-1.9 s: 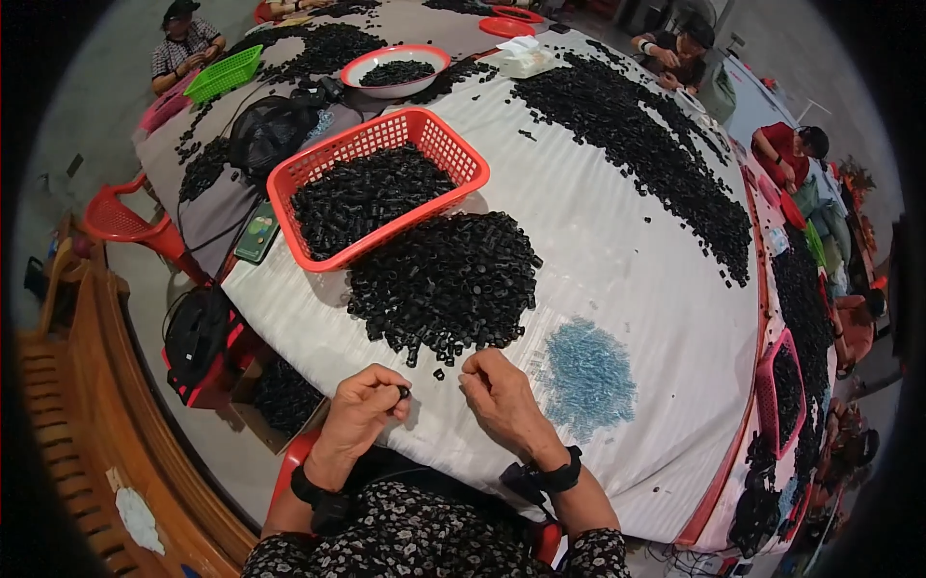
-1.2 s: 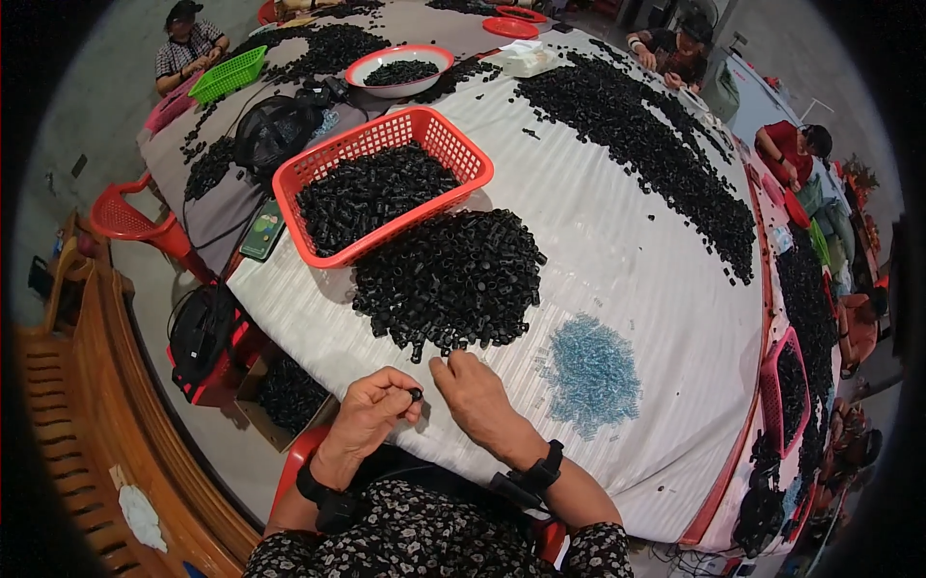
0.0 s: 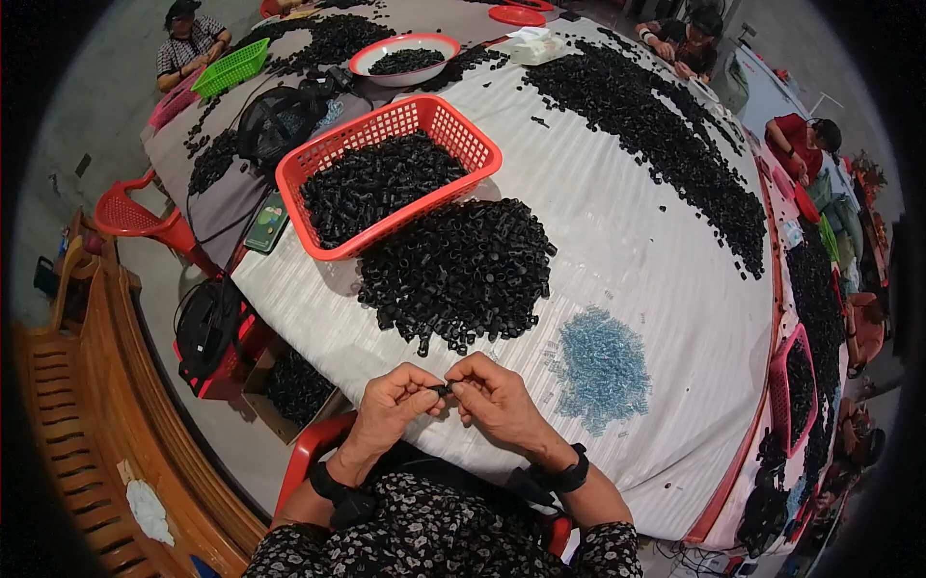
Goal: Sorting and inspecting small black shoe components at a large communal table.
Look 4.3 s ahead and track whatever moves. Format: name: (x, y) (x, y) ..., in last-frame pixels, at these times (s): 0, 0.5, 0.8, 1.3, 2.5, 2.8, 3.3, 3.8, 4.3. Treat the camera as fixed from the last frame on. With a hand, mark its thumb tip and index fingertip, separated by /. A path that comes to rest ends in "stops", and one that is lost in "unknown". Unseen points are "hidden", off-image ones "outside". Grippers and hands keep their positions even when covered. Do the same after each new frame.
left hand: (433, 392)/(438, 385) (432, 394)/(433, 388) (429, 385)/(424, 388) (431, 347)/(432, 346) (353, 206)/(368, 195) (369, 229)/(383, 217) (364, 239)/(378, 226) (400, 257)/(414, 253) (413, 317)/(425, 292)
right hand: (455, 386)/(450, 382) (450, 389)/(447, 380) (442, 404)/(444, 372) (427, 372)/(443, 352) (444, 320)/(471, 279) (459, 337)/(483, 304) (441, 339)/(467, 306) (449, 346)/(475, 305) (431, 356)/(448, 338)

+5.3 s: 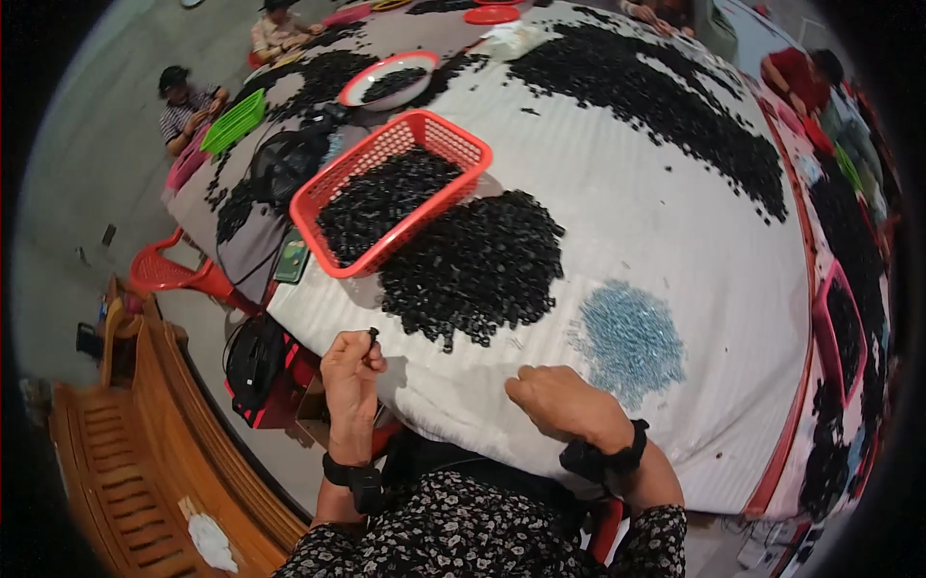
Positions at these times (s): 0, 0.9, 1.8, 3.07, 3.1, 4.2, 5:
left hand: (360, 335)/(362, 340) (402, 330)/(381, 291) (453, 346)/(442, 332) (449, 319)/(450, 310) (449, 318)/(450, 309) (492, 367)/(497, 359) (485, 375)/(483, 375)
right hand: (529, 401)/(527, 396) (514, 359)/(517, 348) (499, 381)/(503, 371) (501, 365)/(504, 359) (502, 363)/(505, 357) (514, 364)/(514, 359) (499, 381)/(504, 378)

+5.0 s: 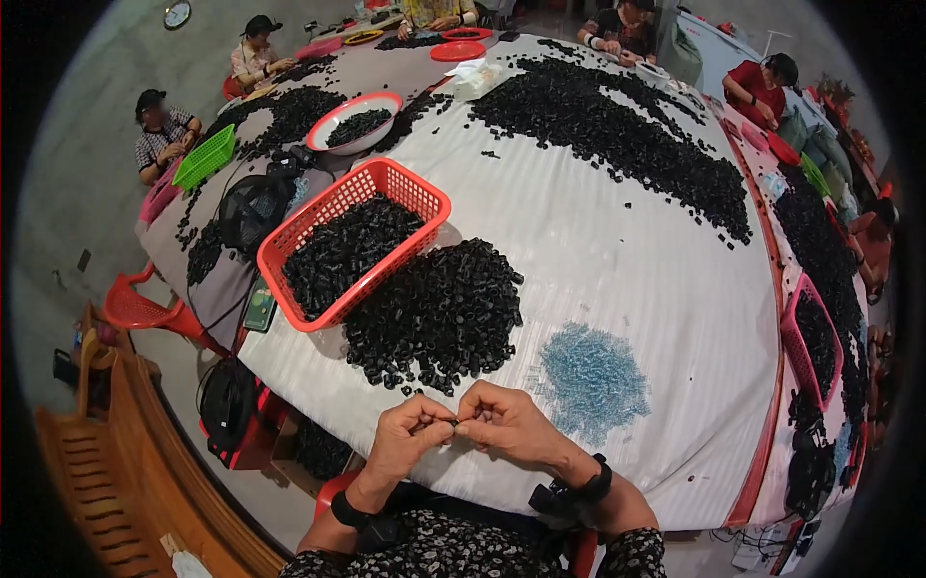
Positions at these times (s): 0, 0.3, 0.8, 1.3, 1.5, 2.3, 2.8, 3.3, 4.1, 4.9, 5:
small black plastic shell: (453, 422) (453, 437) (456, 438) (432, 437) (437, 435) (444, 435) (435, 433) (443, 436) (448, 436) (441, 427) (436, 425)
left hand: (448, 422)/(447, 422) (447, 436)/(447, 436) (449, 430)/(454, 432) (424, 438)/(431, 431) (431, 437)/(437, 430) (438, 436)/(444, 430) (428, 433)/(436, 430) (435, 435)/(443, 431) (440, 436)/(450, 434) (432, 429)/(440, 425) (430, 428)/(438, 424)
right hand: (461, 429)/(466, 425) (458, 437)/(469, 431) (498, 381)/(507, 381) (489, 394)/(495, 390) (482, 398)/(487, 391) (520, 356)/(518, 346) (491, 407)/(493, 404) (484, 403)/(489, 396) (480, 390)/(466, 375) (480, 399)/(475, 387) (475, 403)/(470, 391)

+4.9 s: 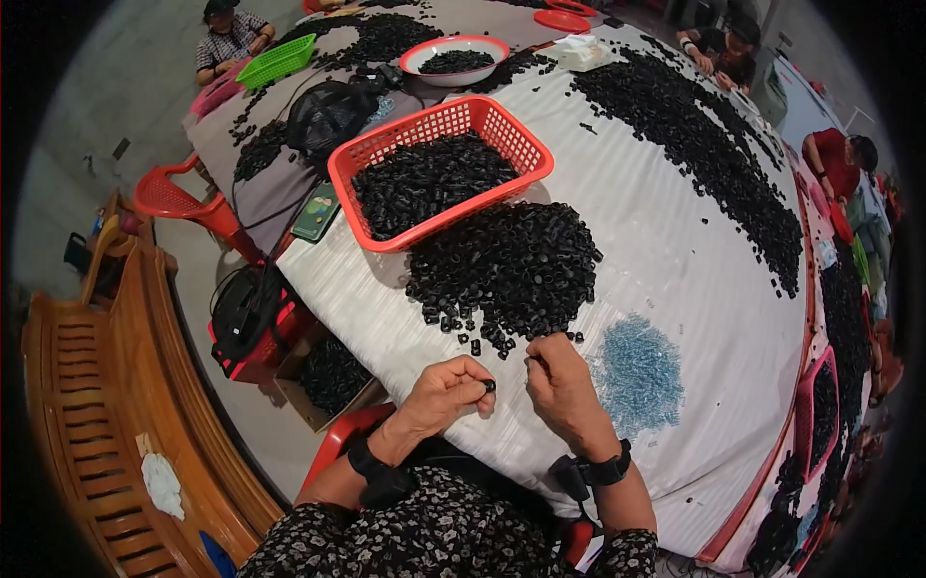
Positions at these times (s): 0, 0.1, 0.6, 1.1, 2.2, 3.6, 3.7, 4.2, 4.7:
small black plastic insert: (528, 357) (522, 362) (510, 380) (505, 384) hidden hidden hidden hidden hidden
left hand: (480, 386)/(489, 384) (478, 384)/(487, 382) (485, 390)/(494, 384) (489, 388)/(494, 382) (497, 392)/(490, 397) (484, 341)/(499, 335) (519, 357)/(537, 346) (544, 354)/(566, 331) (475, 329)/(486, 317)
right hand: (535, 366)/(535, 353) (532, 369)/(531, 356) (514, 385)/(508, 375) (511, 385)/(508, 379) (488, 407)/(492, 387) (598, 334)/(603, 323) (627, 325)/(631, 318) (622, 332)/(629, 332) (619, 332)/(626, 330)

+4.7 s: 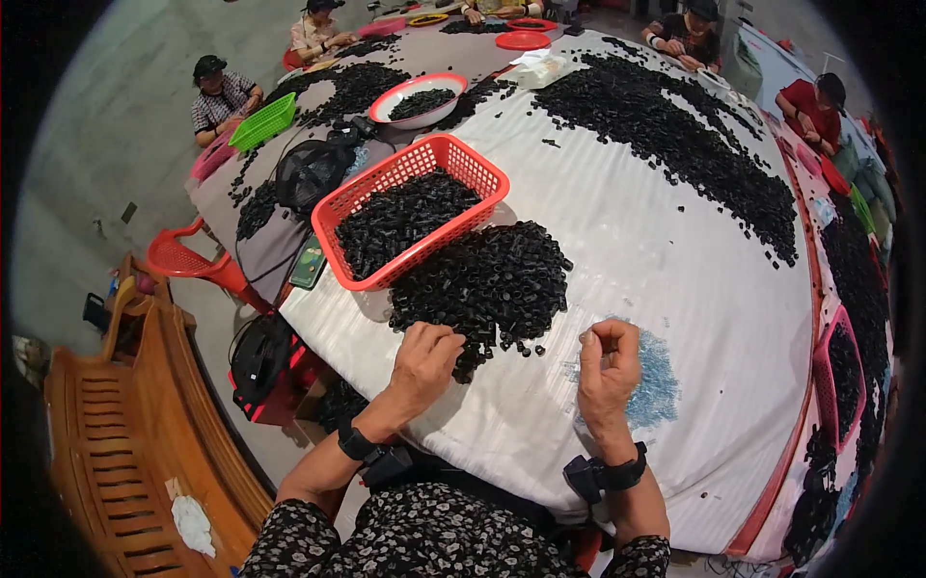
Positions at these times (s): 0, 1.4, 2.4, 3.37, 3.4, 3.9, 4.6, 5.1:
small black plastic shell: hidden (478, 383) (479, 383) (487, 403) (487, 403) (478, 396) (475, 415) (482, 429)
tiny light blue spring: hidden hidden (507, 384) (493, 394) (491, 396) (493, 394) (479, 413) hidden
left hand: (455, 351)/(460, 338) (458, 387)/(454, 376) (464, 386)/(466, 375) (478, 406)/(482, 399) (479, 408)/(482, 401) (471, 397)/(475, 392) (469, 417)/(470, 409) (473, 427)/(478, 423)
right hand: (588, 334)/(595, 332) (542, 353)/(548, 353) (507, 382)/(509, 379) (499, 394)/(500, 391) (499, 394)/(501, 391) (500, 392)/(499, 391) (484, 416)/(491, 415) (522, 377)/(532, 373)

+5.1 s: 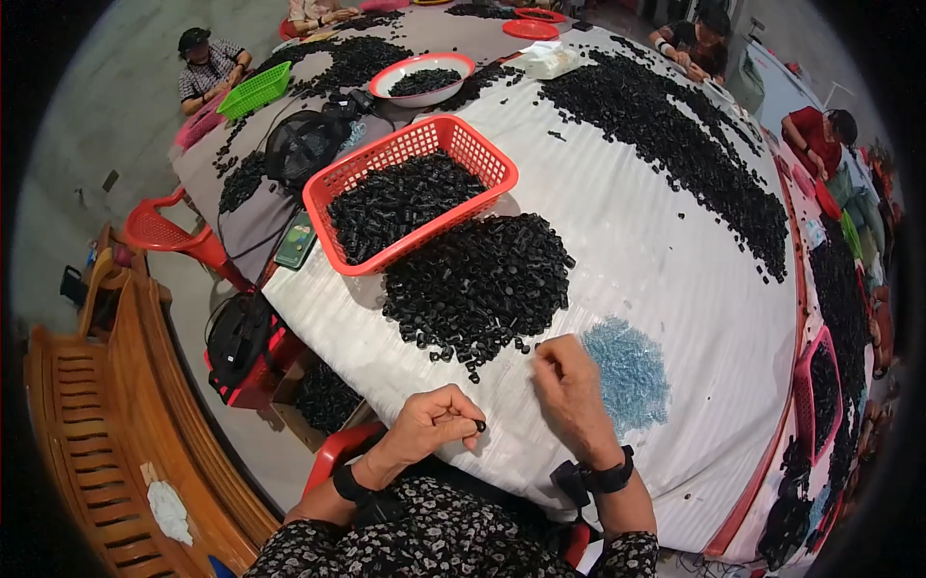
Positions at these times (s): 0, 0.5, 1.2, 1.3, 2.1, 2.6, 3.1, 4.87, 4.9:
small black plastic shell: (480, 426) (481, 406) (490, 385) (487, 386) (505, 383) (507, 384) hidden hidden hidden
small black plastic insert: (537, 345) hidden hidden hidden (511, 388) (512, 385) hidden hidden hidden
left hand: (472, 425)/(477, 420) (476, 406)/(477, 404) (482, 384)/(484, 381) (479, 388)/(482, 383) (496, 382)/(499, 378) (501, 383)/(502, 383) (499, 381)/(491, 385) (355, 249)/(357, 236) (355, 241)/(356, 228)
right hand: (523, 375)/(533, 371) (533, 357)/(541, 352) (544, 358)/(541, 349) (540, 356)/(538, 349) (517, 382)/(514, 379) (519, 380)/(516, 380) (505, 394)/(505, 372) (543, 366)/(550, 357) (544, 367)/(550, 358)

